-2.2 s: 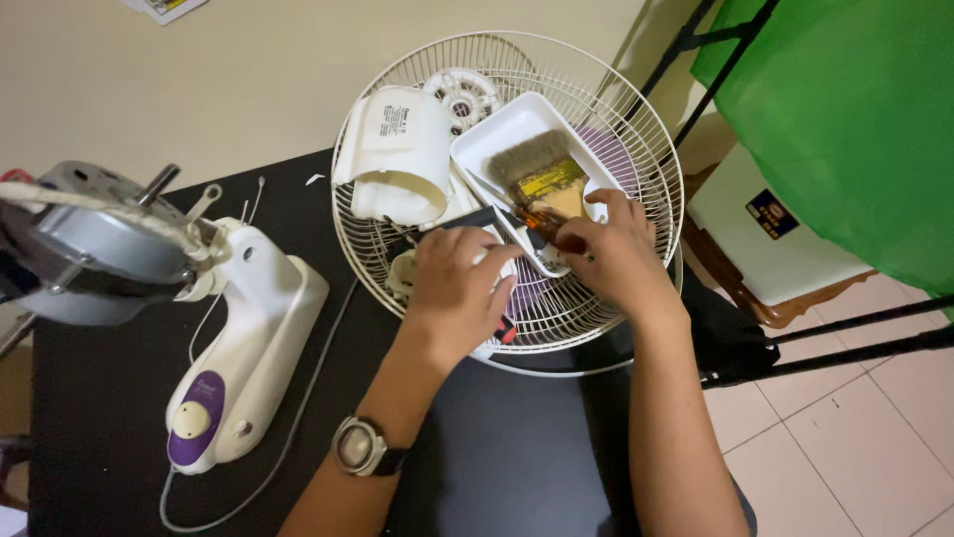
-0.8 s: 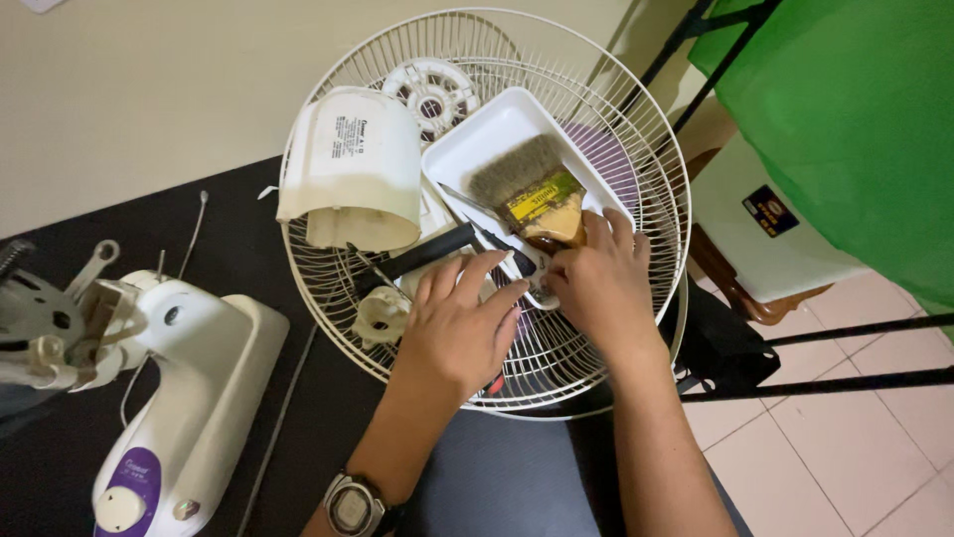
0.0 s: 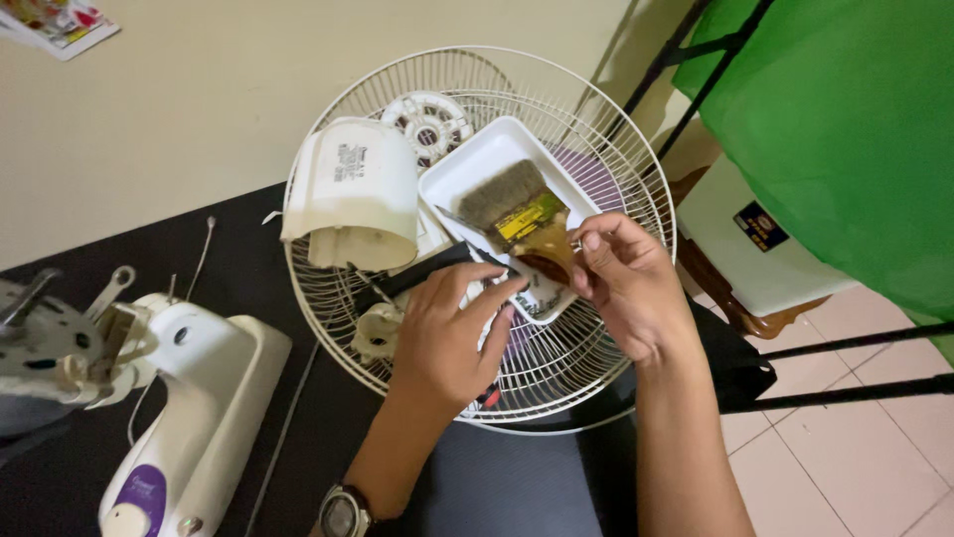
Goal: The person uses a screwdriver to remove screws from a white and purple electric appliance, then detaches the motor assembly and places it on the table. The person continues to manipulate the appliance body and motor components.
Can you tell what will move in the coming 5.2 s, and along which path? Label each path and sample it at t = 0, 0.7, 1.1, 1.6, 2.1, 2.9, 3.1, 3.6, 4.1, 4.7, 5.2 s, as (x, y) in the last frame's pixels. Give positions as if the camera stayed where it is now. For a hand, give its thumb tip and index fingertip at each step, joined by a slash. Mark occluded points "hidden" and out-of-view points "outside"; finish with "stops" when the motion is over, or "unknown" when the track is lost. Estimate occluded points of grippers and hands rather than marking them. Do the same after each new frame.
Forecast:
small metal screw: (575, 243) (523, 269) (513, 283) (458, 267) hidden hidden hidden hidden hidden hidden hidden
paintbrush with wooden handle: (540, 233) (540, 233) (540, 233) (540, 233) (540, 233) (540, 233) (540, 233) (540, 233) (542, 212) stops
left hand: (510, 313)/(520, 281) (503, 292)/(497, 262) (500, 290)/(489, 274) (446, 271)/(456, 268) (486, 299)/(479, 291) (488, 301)/(482, 299) (486, 301)/(483, 298) (486, 307)/(481, 300) stops
right hand: (588, 235)/(583, 237) (532, 270)/(530, 263) (524, 280)/(524, 269) (533, 260)/(529, 259) (552, 296)/(546, 278) (538, 295)/(534, 279) (542, 290)/(534, 272) (559, 272)/(560, 251) (557, 274)/(557, 235) (553, 280)/(549, 244) (562, 284)/(558, 261)

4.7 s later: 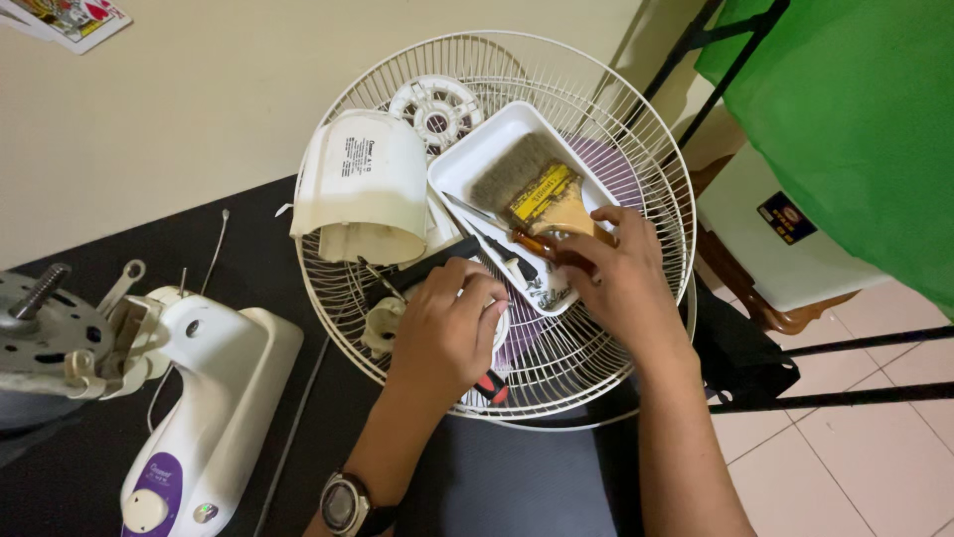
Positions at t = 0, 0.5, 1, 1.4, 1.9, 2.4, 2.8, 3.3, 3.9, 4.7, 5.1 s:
small metal screw: hidden hidden hidden hidden hidden (560, 254) (563, 250) (566, 260) (565, 255) (529, 284) (511, 285)
left hand: (501, 303)/(496, 299) (502, 303)/(497, 297) (502, 304)/(496, 297) (503, 303)/(498, 298) (502, 304)/(494, 300) (502, 307)/(497, 302) (506, 307)/(499, 302) (507, 310)/(499, 303) (507, 309)/(501, 302) (499, 294)/(495, 283) (495, 289)/(485, 273)
right hand: (567, 275)/(563, 238) (576, 279)/(572, 256) (553, 274)/(554, 258) (544, 302)/(544, 285) (538, 301)/(533, 287) (567, 266)/(568, 250) (573, 261)/(576, 247) (574, 267)/(579, 244) (571, 266)/(578, 245) (541, 288)/(537, 273) (520, 295)/(518, 273)

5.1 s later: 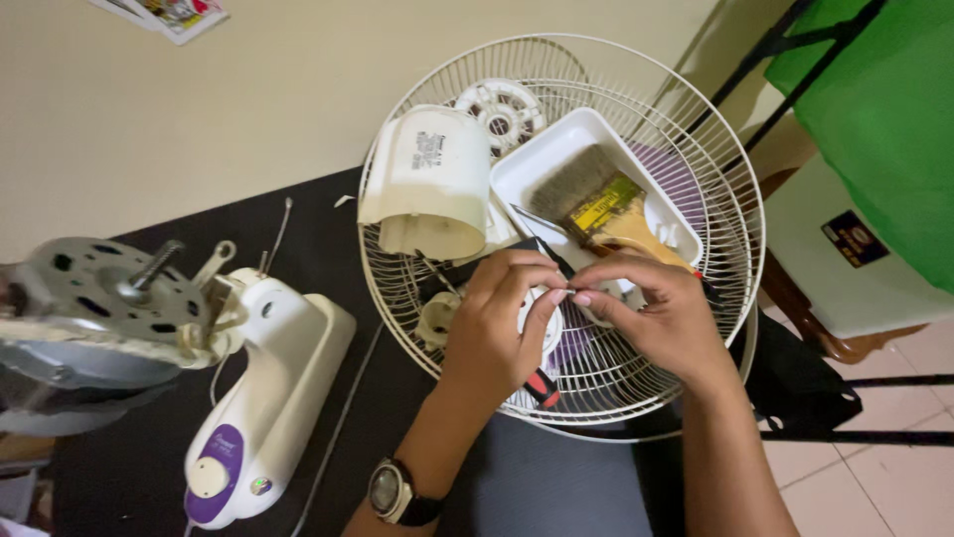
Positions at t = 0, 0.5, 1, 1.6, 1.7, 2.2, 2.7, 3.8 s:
white and purple fan body with motor: (216, 343) (216, 343) (247, 344) (252, 336) (246, 330) (187, 350) (231, 329) (291, 318)
small metal screw: (571, 292) (569, 282) (530, 303) (354, 383) (345, 376) (335, 355) (336, 353) (326, 346)
left hand: (560, 294)/(552, 278) (541, 291)/(533, 272) (365, 358)/(355, 341) (59, 400)/(24, 375) (76, 402)/(33, 390) (140, 417)/(52, 418) (178, 384)/(40, 403) (253, 373)/(235, 358)
right hand: (579, 303)/(579, 280) (582, 295)/(585, 273) (543, 310)/(541, 292) (370, 389)/(359, 374) (361, 382)/(350, 367) (349, 358)/(341, 340) (347, 357)/(339, 339) (333, 353)/(331, 343)

